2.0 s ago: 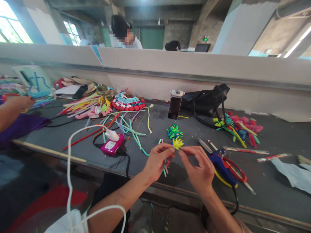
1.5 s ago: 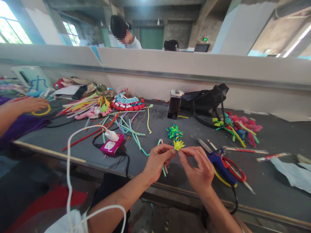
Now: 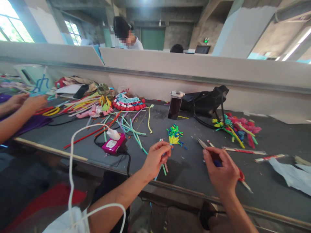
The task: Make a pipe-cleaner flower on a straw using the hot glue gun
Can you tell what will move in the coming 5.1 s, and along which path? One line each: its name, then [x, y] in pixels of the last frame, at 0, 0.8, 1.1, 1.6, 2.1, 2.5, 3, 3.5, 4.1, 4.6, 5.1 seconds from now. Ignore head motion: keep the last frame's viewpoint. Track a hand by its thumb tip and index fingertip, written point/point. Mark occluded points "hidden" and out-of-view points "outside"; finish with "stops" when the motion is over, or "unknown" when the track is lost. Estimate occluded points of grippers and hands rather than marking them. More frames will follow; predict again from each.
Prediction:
yellow pipe-cleaner flower on a blue straw: [173, 141] [180, 148] [180, 148] [181, 149] [179, 146] [172, 138] [177, 141] [180, 146] [180, 146] [180, 148] [174, 141]
left hand: [171, 146]/[172, 149] [181, 152]/[180, 154] [180, 153]/[179, 153] [180, 154]/[180, 155] [177, 151]/[177, 153] [170, 144]/[171, 147] [176, 147]/[175, 150] [180, 150]/[178, 152] [180, 151]/[179, 153] [181, 153]/[180, 155] [171, 146]/[171, 150]
right hand: [205, 151]/[205, 150] [186, 151]/[183, 147] [186, 152]/[184, 151] [187, 151]/[185, 152] [191, 150]/[190, 147] [215, 152]/[218, 148] [212, 155]/[211, 151] [187, 148]/[186, 145] [186, 149]/[185, 150] [186, 150]/[184, 151] [216, 152]/[219, 148]

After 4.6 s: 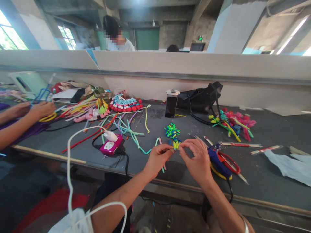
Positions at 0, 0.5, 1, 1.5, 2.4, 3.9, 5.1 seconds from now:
yellow pipe-cleaner flower on a blue straw: [176, 146] [169, 139] [167, 135] [165, 134] [161, 132] [163, 133] [159, 131]
blue hot glue gun: [218, 162] [218, 162] [214, 157] [233, 149] [184, 149] [185, 149] [210, 148]
left hand: [176, 150]/[176, 152] [167, 144]/[167, 148] [164, 141]/[167, 144] [164, 140]/[165, 142] [162, 139]/[162, 141] [163, 139]/[164, 142] [159, 138]/[160, 140]
right hand: [181, 147]/[180, 148] [211, 148]/[214, 144] [213, 161]/[218, 155] [231, 153]/[227, 149] [182, 157]/[178, 155] [183, 157]/[179, 154] [205, 152]/[213, 147]

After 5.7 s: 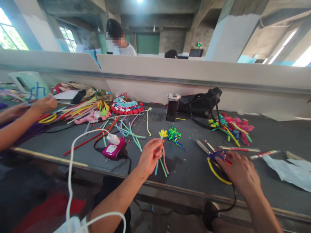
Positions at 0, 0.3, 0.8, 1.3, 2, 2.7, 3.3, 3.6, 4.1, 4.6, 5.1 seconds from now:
yellow pipe-cleaner flower on a blue straw: [163, 135] [163, 134] [164, 135] [169, 137] [174, 140] [174, 141] [175, 142] [176, 143] [177, 143] [177, 144] [175, 142]
small yellow pipe-cleaner piece: hidden hidden hidden [180, 139] [176, 147] [179, 145] [177, 145] [177, 145] hidden hidden hidden
left hand: [163, 142]/[162, 144] [162, 142]/[163, 143] [163, 142]/[164, 143] [169, 143]/[169, 144] [174, 146]/[173, 148] [176, 147]/[171, 151] [175, 147]/[174, 150] [175, 148]/[175, 150] [177, 149]/[177, 151] [178, 150]/[177, 152] [174, 148]/[174, 150]

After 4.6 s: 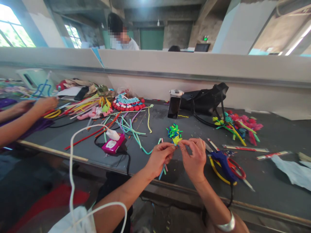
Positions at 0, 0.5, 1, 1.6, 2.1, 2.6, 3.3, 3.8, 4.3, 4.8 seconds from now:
yellow pipe-cleaner flower on a blue straw: [177, 141] [174, 139] [171, 137] [166, 135] [161, 132] [160, 131] [163, 132] stops
blue hot glue gun: [223, 163] [223, 163] [223, 163] [223, 163] [223, 163] [212, 159] [189, 152] [179, 151] stops
left hand: [177, 147]/[176, 149] [173, 145]/[174, 147] [169, 143]/[173, 145] [167, 141]/[167, 142] [161, 138]/[163, 140] [162, 137]/[163, 137] [163, 139]/[164, 140] stops
right hand: [181, 143]/[181, 143] [185, 143]/[184, 141] [184, 146]/[183, 144] [201, 146]/[201, 145] [221, 158]/[230, 154] unknown

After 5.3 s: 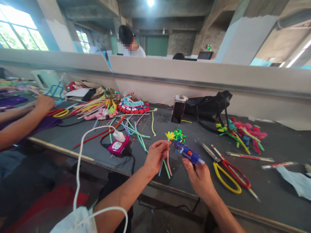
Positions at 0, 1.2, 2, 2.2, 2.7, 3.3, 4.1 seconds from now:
yellow pipe-cleaner flower on a blue straw: [170, 137] [169, 135] [170, 135] [170, 136] [172, 137] [173, 138] [175, 140]
blue hot glue gun: [190, 155] hidden [235, 170] stops
small yellow pipe-cleaner piece: hidden hidden hidden hidden [184, 136] [176, 142] [176, 144]

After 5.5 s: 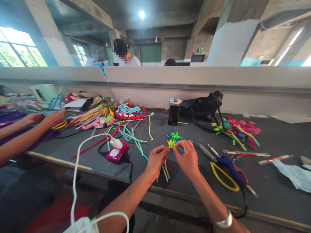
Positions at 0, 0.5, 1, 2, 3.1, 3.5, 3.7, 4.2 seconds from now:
yellow pipe-cleaner flower on a blue straw: [171, 144] [171, 145] [168, 146] [162, 133] [157, 125] [157, 125] [160, 125] [165, 127]
small pipe-cleaner piece: hidden hidden hidden hidden hidden hidden [175, 134] [179, 140]
left hand: [171, 150]/[170, 151] [171, 151]/[170, 152] [169, 151]/[167, 153] [162, 138]/[162, 140] [158, 128]/[158, 130] [158, 129]/[159, 131] [160, 129]/[161, 131] [166, 131]/[166, 134]
right hand: [176, 147]/[176, 150] [176, 147]/[176, 150] [180, 149]/[180, 149] [183, 158]/[183, 158] [176, 131]/[175, 134] [175, 133]/[174, 134] [177, 135]/[176, 135] [179, 137]/[179, 139]

